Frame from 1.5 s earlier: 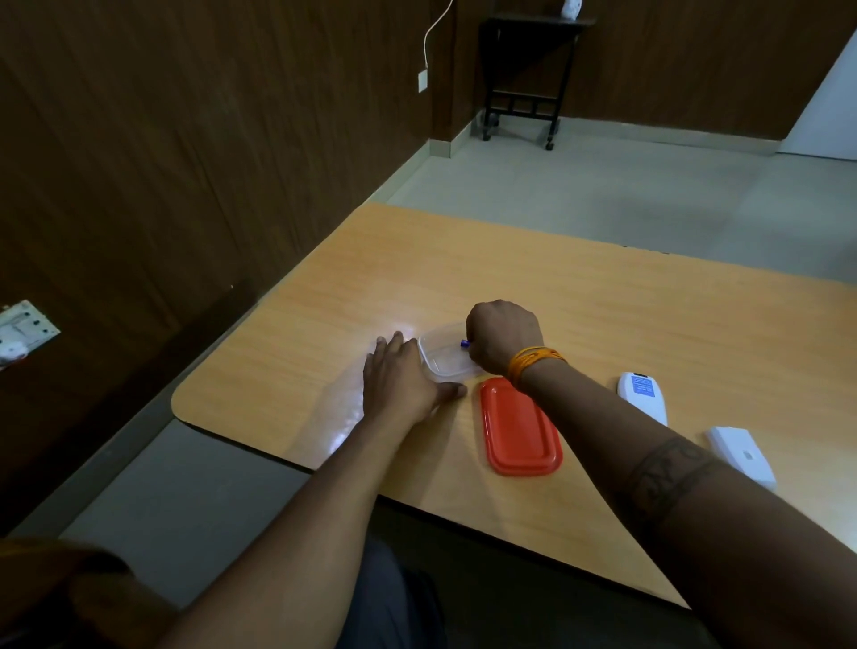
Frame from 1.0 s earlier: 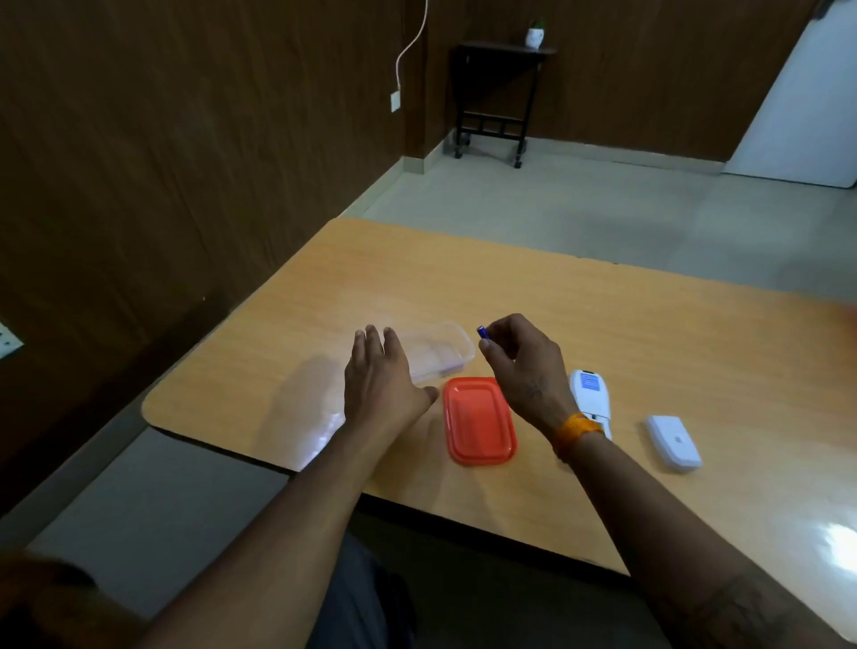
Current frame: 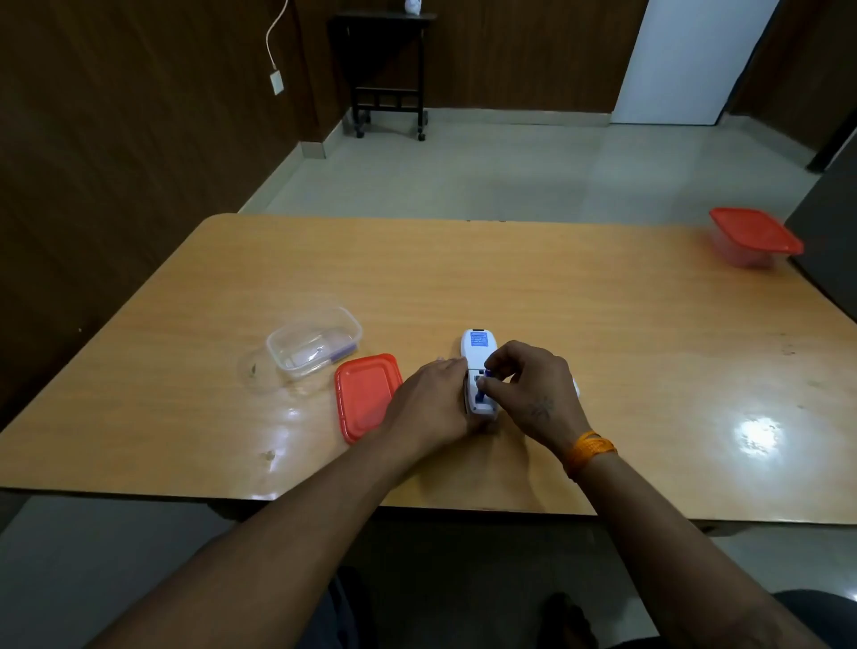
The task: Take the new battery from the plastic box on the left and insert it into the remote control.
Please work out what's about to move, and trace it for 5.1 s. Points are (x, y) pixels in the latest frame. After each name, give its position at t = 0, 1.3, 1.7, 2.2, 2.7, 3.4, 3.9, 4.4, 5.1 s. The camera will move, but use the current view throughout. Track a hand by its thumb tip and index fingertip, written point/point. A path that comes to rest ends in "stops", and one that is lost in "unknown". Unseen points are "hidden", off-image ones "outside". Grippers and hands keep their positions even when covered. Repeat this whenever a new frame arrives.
blue battery: (343, 353) (343, 353) (343, 353) (328, 351) (332, 310) (510, 366) (498, 375) (485, 385) (490, 389)
white remote control: (479, 371) (437, 373) (437, 373) (437, 373) (437, 373) (479, 370) stops
red plastic lid: (367, 396) (338, 407) (281, 420) stops
left hand: (494, 411)/(474, 384) (346, 410)/(322, 395) (293, 388)/(268, 389) (318, 387)/(268, 387) (324, 365)/(280, 351) (498, 411)/(468, 345) (501, 420)/(464, 341) (501, 415)/(465, 343) (481, 425)/(464, 342)
right hand: (484, 384)/(491, 375) (363, 329)/(359, 327) (337, 333)/(328, 329) (327, 346)/(327, 343) (332, 320)/(332, 308) (510, 358)/(515, 339) (493, 383)/(496, 382) (490, 394)/(494, 396) (491, 388)/(508, 395)

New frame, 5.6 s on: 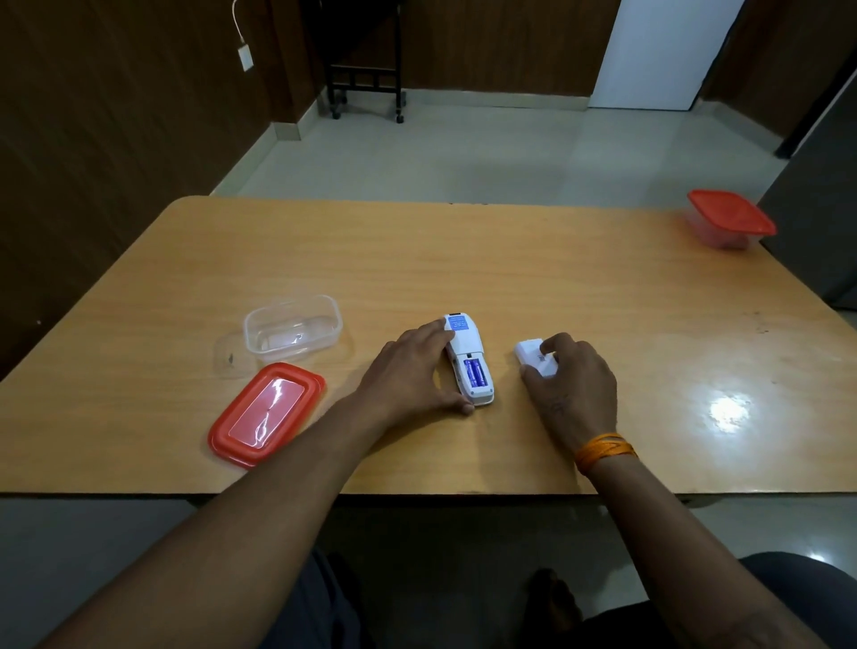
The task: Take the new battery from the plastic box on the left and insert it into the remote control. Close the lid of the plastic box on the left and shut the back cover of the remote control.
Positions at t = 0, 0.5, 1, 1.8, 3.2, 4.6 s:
white remote control: (469, 357) (467, 352) (464, 353) (483, 339) (499, 343) (499, 343)
white battery cover: (536, 356) (477, 375) (471, 375) (492, 359) hidden hidden
red plastic lid: (266, 413) (266, 413) (266, 413) (266, 413) (262, 425) (273, 334)
left hand: (474, 408)/(451, 326) (451, 386)/(453, 326) (442, 386)/(453, 327) (444, 389)/(435, 326) (288, 362)/(268, 374) (243, 314)/(242, 309)
right hand: (525, 365)/(545, 351) (454, 380)/(476, 357) (456, 378)/(473, 358) (512, 342)/(502, 363) (339, 384)/(361, 379) (328, 307)/(347, 297)

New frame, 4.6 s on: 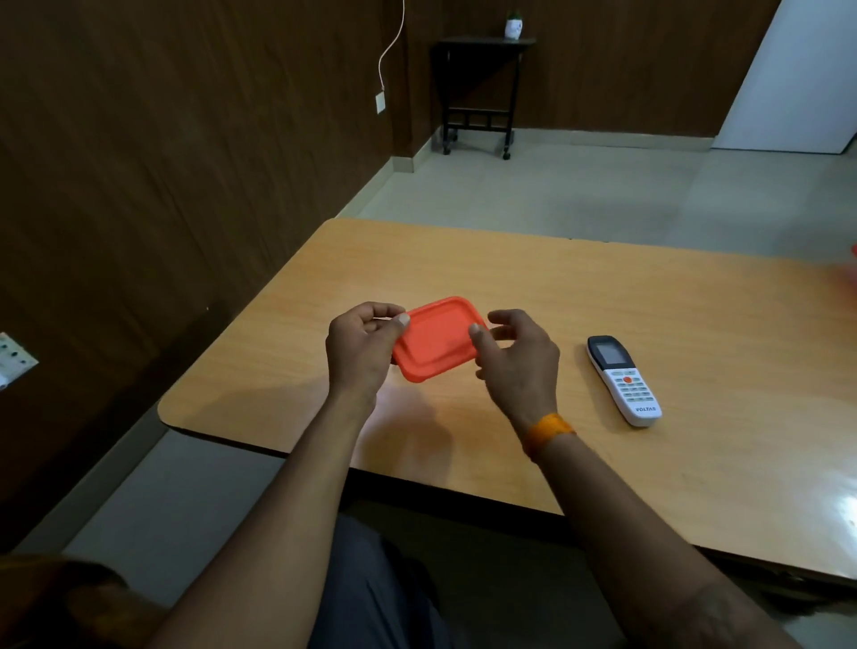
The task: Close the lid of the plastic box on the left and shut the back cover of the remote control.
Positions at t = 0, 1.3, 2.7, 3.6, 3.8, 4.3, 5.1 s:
red plastic lid: (438, 339) (426, 334) (428, 350) (323, 364) (253, 367) (219, 370) (211, 365)
clear plastic box: hidden (428, 357) (427, 384) (321, 397) (254, 400) (221, 399) (216, 390)
left hand: (402, 320)/(402, 315) (397, 330)/(393, 330) (398, 299)/(412, 345) (278, 372)/(286, 352) (202, 375)/(209, 358) (163, 376)/(172, 363) (286, 318)/(298, 314)
right hand: (474, 322)/(487, 315) (456, 320)/(461, 332) (449, 313)/(442, 359) (343, 359)/(341, 372) (267, 378)/(274, 376) (226, 378)/(231, 381) (382, 316)/(366, 340)

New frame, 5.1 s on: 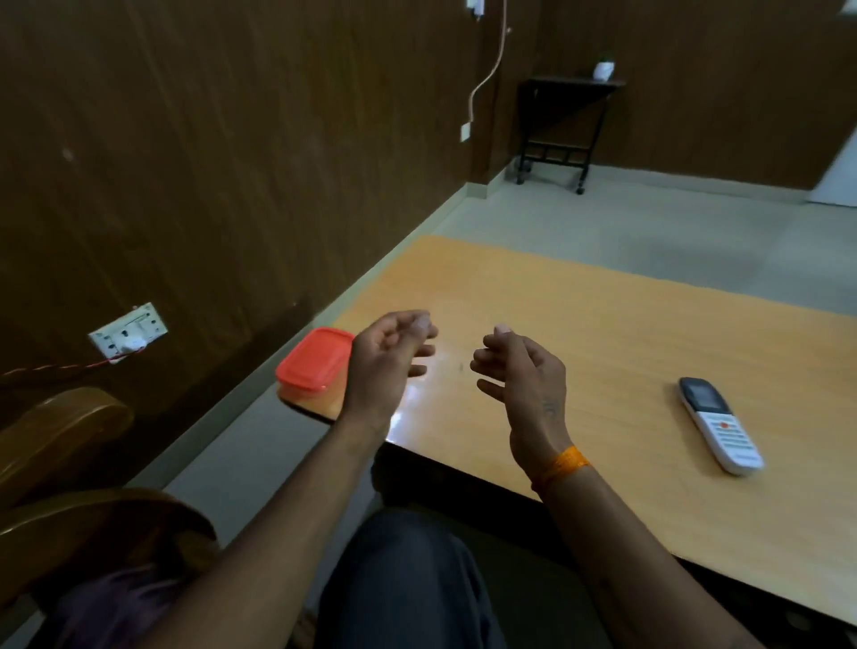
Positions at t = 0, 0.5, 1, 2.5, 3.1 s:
white remote control: (720, 426) (720, 426) (724, 426) (634, 362) (634, 362)
left hand: (420, 318)/(427, 317) (689, 372)/(688, 373) (722, 421)/(717, 409) (634, 325)/(625, 316) (722, 111)/(720, 127)
right hand: (502, 328)/(482, 347) (766, 373)/(728, 394) (752, 422)/(741, 430) (690, 335)/(683, 334) (772, 110)/(748, 119)

